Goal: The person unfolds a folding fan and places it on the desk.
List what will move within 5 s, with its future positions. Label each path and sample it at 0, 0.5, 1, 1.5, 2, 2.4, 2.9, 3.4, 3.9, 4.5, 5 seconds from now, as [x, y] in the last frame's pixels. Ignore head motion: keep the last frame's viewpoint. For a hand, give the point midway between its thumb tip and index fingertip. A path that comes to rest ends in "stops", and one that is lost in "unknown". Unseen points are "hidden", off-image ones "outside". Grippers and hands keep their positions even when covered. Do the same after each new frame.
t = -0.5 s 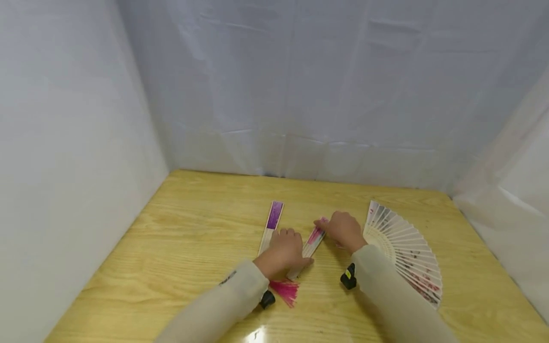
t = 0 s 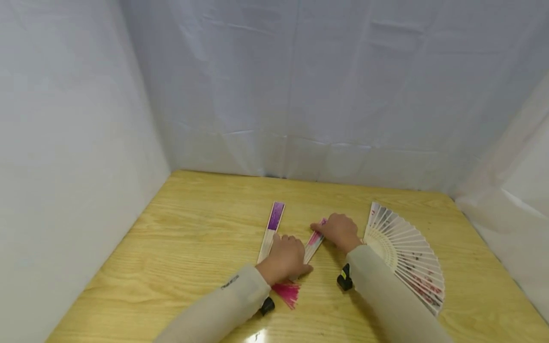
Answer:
pink folding fan: [311, 249] [310, 251] [317, 247] [317, 235] [315, 235] [315, 240] [310, 243] [309, 238] [308, 224] [304, 219] [302, 214]
left hand: [297, 260] [298, 263] [308, 263] [317, 244] [313, 247] [305, 253] [301, 255] [298, 251] [294, 243] [290, 239] [285, 235]
right hand: [312, 229] [312, 229] [307, 220] [306, 205] [307, 205] [308, 212] [307, 217] [308, 216] [311, 213] [313, 212] [318, 208]

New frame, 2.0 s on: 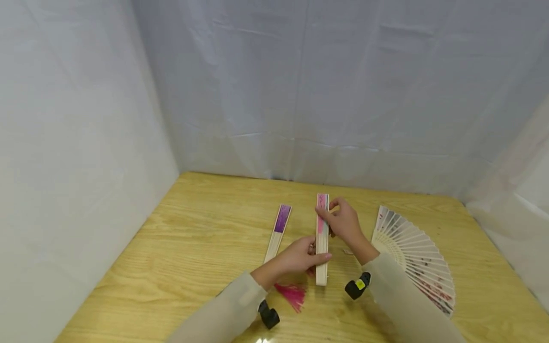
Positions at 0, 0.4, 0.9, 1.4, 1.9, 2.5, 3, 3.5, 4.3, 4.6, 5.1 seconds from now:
pink folding fan: [322, 238] [321, 243] [317, 246] [316, 241] [314, 227] [311, 222] [308, 216] [301, 214] [297, 209] stops
left hand: [320, 250] [311, 256] [307, 258] [304, 254] [301, 246] [296, 242] [291, 238] [282, 233] [276, 228] [273, 227] [271, 223]
right hand: [314, 208] [315, 215] [313, 220] [314, 219] [317, 216] [320, 215] [324, 211] [315, 225] [316, 228] [314, 231] [316, 240]

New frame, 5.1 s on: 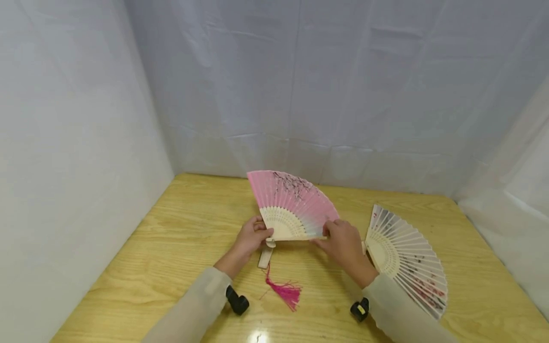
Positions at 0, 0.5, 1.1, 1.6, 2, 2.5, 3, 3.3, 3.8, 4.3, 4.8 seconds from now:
pink folding fan: [292, 207] [298, 208] [309, 212] [324, 219] [329, 234] [325, 247] [324, 252] [324, 253] stops
left hand: [264, 222] [265, 221] [272, 218] [283, 217] [287, 225] [285, 231] [284, 231] [286, 229] [288, 232] [281, 222] [273, 208]
right hand: [310, 238] [307, 251] [304, 263] [305, 271] [300, 282] [294, 287] [293, 287] [294, 288] [294, 286] [282, 266] [268, 253]

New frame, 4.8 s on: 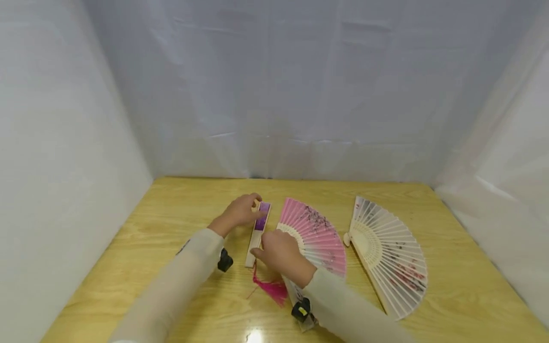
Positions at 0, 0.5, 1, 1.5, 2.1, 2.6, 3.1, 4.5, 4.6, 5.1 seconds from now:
purple folding fan with tassel: [258, 233] [257, 232] [257, 232] [255, 232] [258, 219] [266, 217] [272, 226] [277, 226] stops
left hand: [257, 206] [251, 215] [254, 220] [250, 218] [251, 202] [260, 199] [269, 206] [267, 219] stops
right hand: [253, 251] [243, 253] [243, 254] [245, 254] [253, 238] [262, 236] [264, 237] [276, 237] stops

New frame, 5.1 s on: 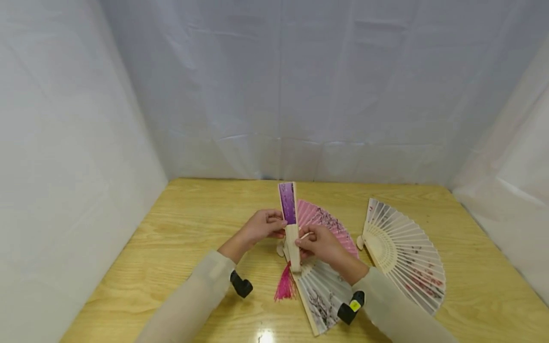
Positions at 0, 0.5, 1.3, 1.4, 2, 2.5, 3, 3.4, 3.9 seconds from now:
purple folding fan with tassel: [291, 227] [292, 214] [294, 200] [294, 200] [293, 195] [295, 197] [298, 196] stops
left hand: [279, 221] [277, 219] [281, 216] [280, 216] [274, 213] [274, 213] [272, 210] [270, 210] [266, 207]
right hand: [290, 238] [294, 234] [301, 219] [303, 216] [297, 221] [300, 224] [302, 228] [302, 229] [300, 235]

